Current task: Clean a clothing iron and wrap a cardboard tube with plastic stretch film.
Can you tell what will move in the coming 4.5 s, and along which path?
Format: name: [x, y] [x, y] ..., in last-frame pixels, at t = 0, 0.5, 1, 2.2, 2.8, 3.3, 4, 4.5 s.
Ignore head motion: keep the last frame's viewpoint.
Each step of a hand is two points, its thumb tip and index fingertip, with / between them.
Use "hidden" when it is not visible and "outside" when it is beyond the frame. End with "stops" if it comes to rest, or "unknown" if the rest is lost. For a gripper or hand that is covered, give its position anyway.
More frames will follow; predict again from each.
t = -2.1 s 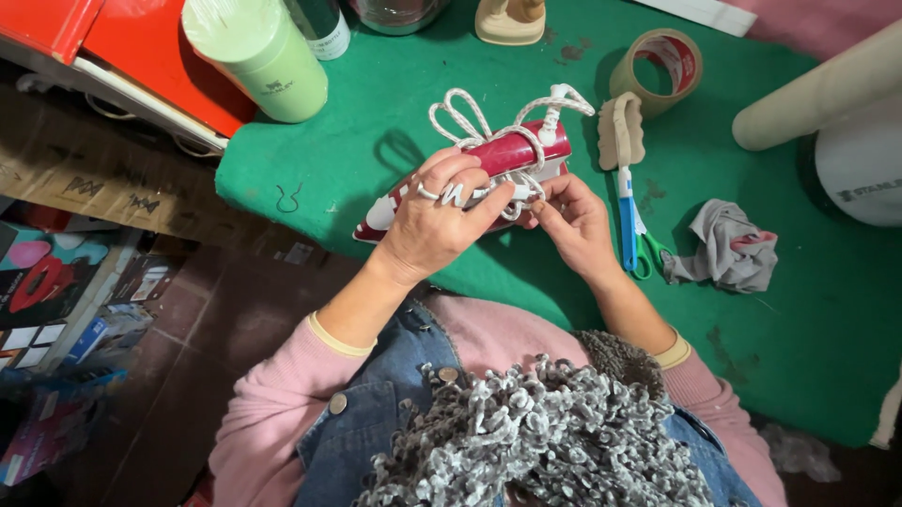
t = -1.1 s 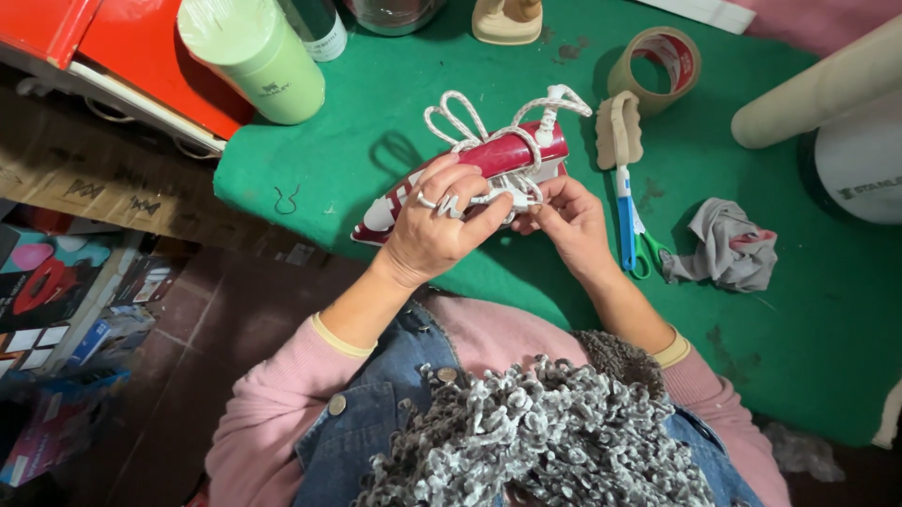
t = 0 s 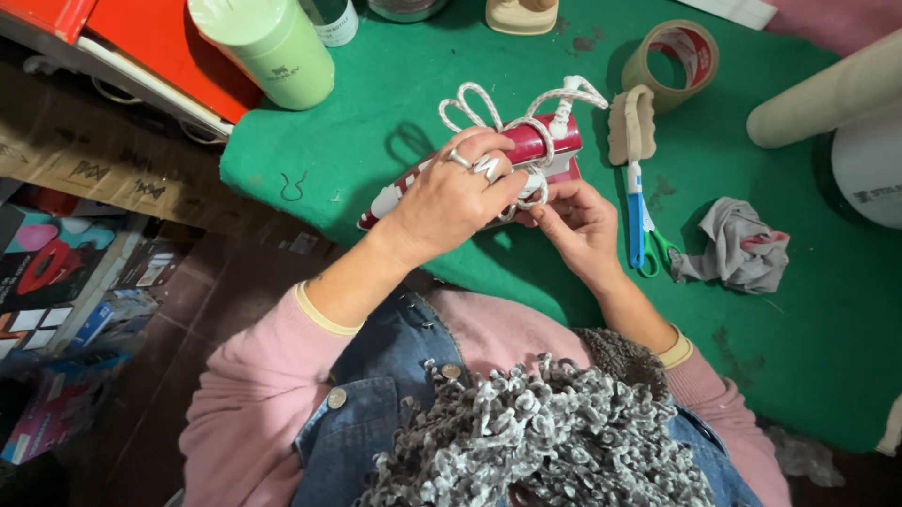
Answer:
red and white clothes iron: [486, 163] [484, 163] [482, 165] [483, 177] [482, 179] [477, 179] [448, 165] [441, 157]
gray cleaning cloth: [740, 248] [740, 248] [740, 248] [740, 248] [740, 248] [740, 248] [727, 234] [722, 229]
left hand: [507, 189]/[521, 172] [509, 191]/[519, 176] [511, 194]/[520, 176] [506, 195]/[513, 144] [498, 186]/[508, 128] [495, 176]/[495, 121] [443, 167]/[409, 111] [440, 197]/[405, 144]
right hand: [537, 210]/[539, 197] [543, 205]/[546, 190] [540, 205]/[542, 194] [541, 213]/[542, 183] [550, 222]/[559, 205] [582, 205]/[594, 181] [734, 237]/[740, 242] [740, 225]/[748, 234]

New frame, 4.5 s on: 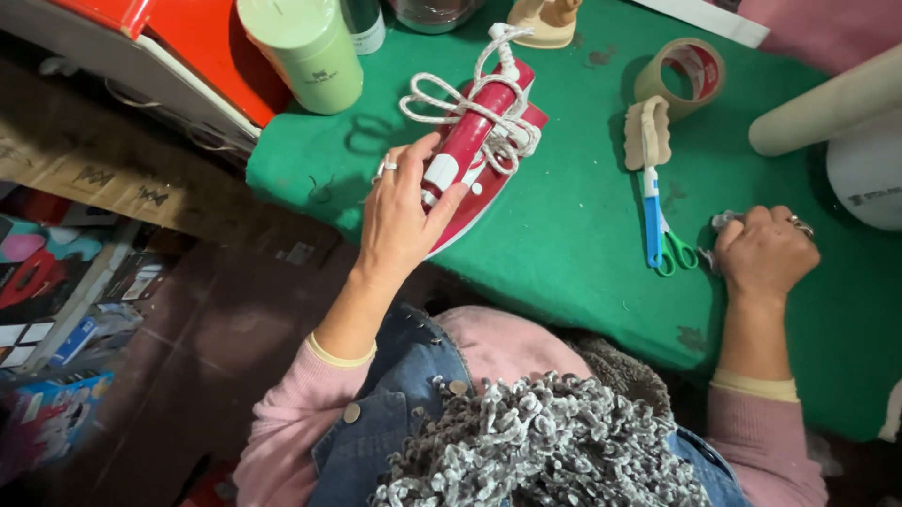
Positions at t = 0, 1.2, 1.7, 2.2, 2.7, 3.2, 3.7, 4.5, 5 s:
gray cleaning cloth: [727, 232] [741, 238] [639, 249] [569, 257] [554, 256] [556, 251] [550, 248] [543, 119] [524, 147]
left hand: [463, 187]/[433, 135] [487, 143]/[472, 114] [596, 272]/[607, 213] [555, 273]/[576, 243] [536, 272]/[556, 248] [532, 271]/[552, 242] [525, 265]/[545, 242] [487, 198]/[447, 134] [499, 213]/[465, 147]
right hand: [744, 231]/[752, 240] [754, 244]/[766, 230] [636, 270]/[660, 238] [560, 270]/[593, 217] [547, 271]/[576, 216] [546, 267]/[577, 211] [532, 264]/[568, 212] [549, 139]/[575, 94] [544, 166]/[526, 137]

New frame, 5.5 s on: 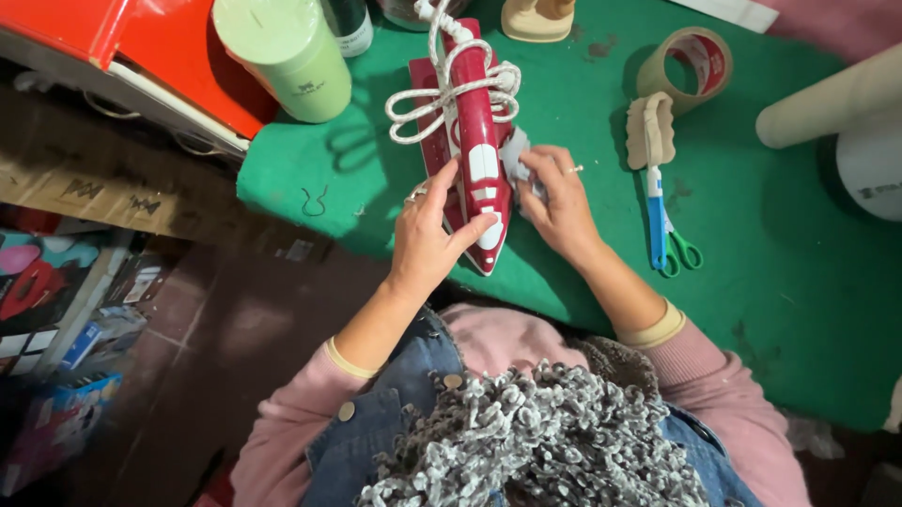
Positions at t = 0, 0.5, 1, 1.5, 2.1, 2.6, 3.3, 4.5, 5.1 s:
red and white clothes iron: [469, 144] [471, 144] [471, 145] [502, 139] [501, 133] stops
gray cleaning cloth: [521, 162] [683, 223] [817, 253] stops
sponge brush with blue handle: [654, 172] [654, 172] [654, 172] [657, 177] [680, 195] [341, 175] [337, 151] [331, 142] [331, 142]
roll of packing tape: [684, 69] [684, 69] [684, 69] [684, 69] [684, 69] [679, 80] outside outside outside
left hand: [492, 217]/[453, 160] [450, 172]/[428, 130] [453, 126]/[502, 109] [517, 147]/[507, 87] [592, 236]/[595, 174] [355, 183]/[348, 179] [334, 164]/[323, 143] [368, 165]/[348, 129] [468, 146]/[448, 115]
right hand: [523, 186]/[523, 156] [689, 250]/[698, 225] [702, 238]/[748, 203] [682, 221]/[680, 192] [665, 238]/[694, 212] [659, 149]/[697, 90] [591, 50]/[610, 22] [611, 177]/[657, 96] [588, 162]/[607, 123]

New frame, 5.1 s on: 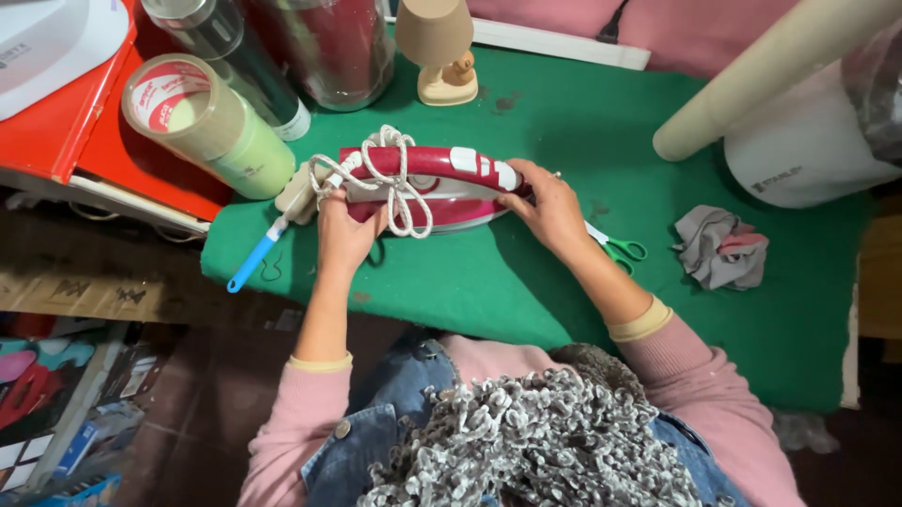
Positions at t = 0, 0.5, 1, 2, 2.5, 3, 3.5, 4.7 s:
red and white clothes iron: [430, 186] [485, 179] [489, 178] [478, 170] stops
small beige table lamp: [440, 49] [440, 49] [438, 36] [326, 48] [239, 124] [138, 73] hidden hidden
left hand: [392, 206]/[371, 183] [437, 195]/[422, 150] [458, 47]/outside [257, 13]/[261, 9] [138, 185]/[112, 24] outside outside outside
right hand: [502, 200]/[509, 165] [558, 205]/[570, 171] [564, 203]/[577, 168] [565, 194]/[583, 131] [295, 183]/[267, 147] [198, 126]/[153, 84] outside outside

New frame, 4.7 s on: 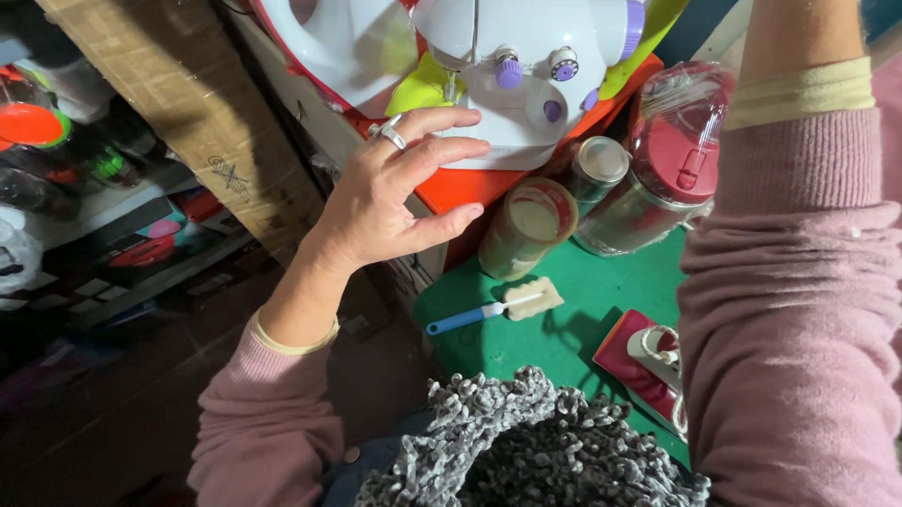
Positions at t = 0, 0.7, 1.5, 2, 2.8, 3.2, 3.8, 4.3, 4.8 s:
red and white clothes iron: [651, 369] [651, 369] [651, 369] [651, 369] [651, 369] [670, 385] [684, 404] [702, 419] [721, 411]
green-handled scissors: outside outside outside [672, 490] [632, 375] stops
roll of plastic stretch film: outside outside outside outside outside outside outside outside [772, 488]
left hand: [472, 208]/[476, 149] [586, 399]/[600, 351] [622, 399]/[606, 379] [618, 464]/[629, 441] [594, 375]/[598, 347] [659, 416]/[654, 348] [648, 415]/[659, 348] [654, 428]/[668, 345] [638, 407]/[637, 328]

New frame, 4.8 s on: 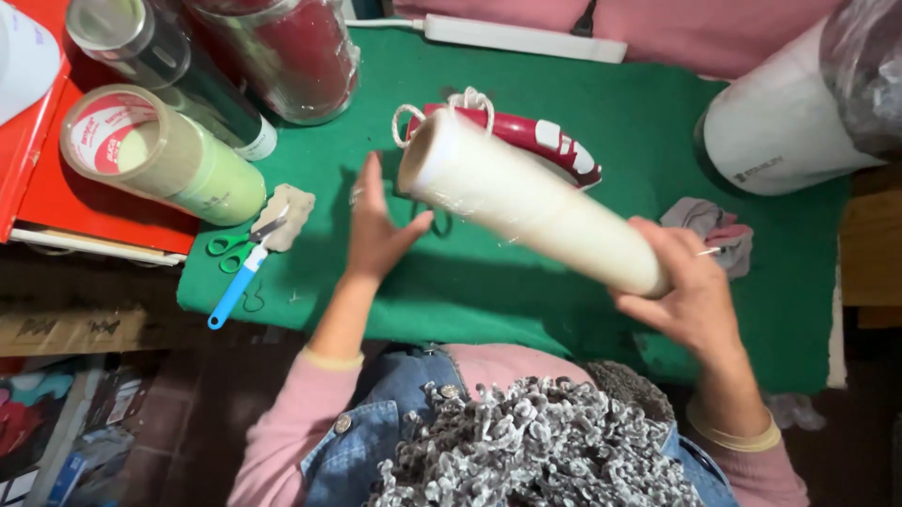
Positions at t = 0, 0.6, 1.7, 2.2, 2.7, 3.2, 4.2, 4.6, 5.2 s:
roll of plastic stretch film: [536, 204] [499, 267] [492, 261] [491, 258] [478, 250] stops
left hand: [433, 219]/[377, 155] [389, 290]/[342, 225] [415, 268]/[404, 270] [411, 261]/[401, 263] [394, 258]/[385, 242] [396, 256]/[387, 253] [328, 253]/[327, 252] [326, 252]/[324, 250] [369, 262]/[353, 226]
right hand: [618, 292]/[636, 222] [553, 306]/[530, 246] [536, 295]/[532, 243] [535, 290]/[531, 242] [522, 284]/[517, 234] [522, 284]/[516, 236] [461, 291]/[448, 247] [384, 259]/[376, 239] [418, 258]/[411, 220]

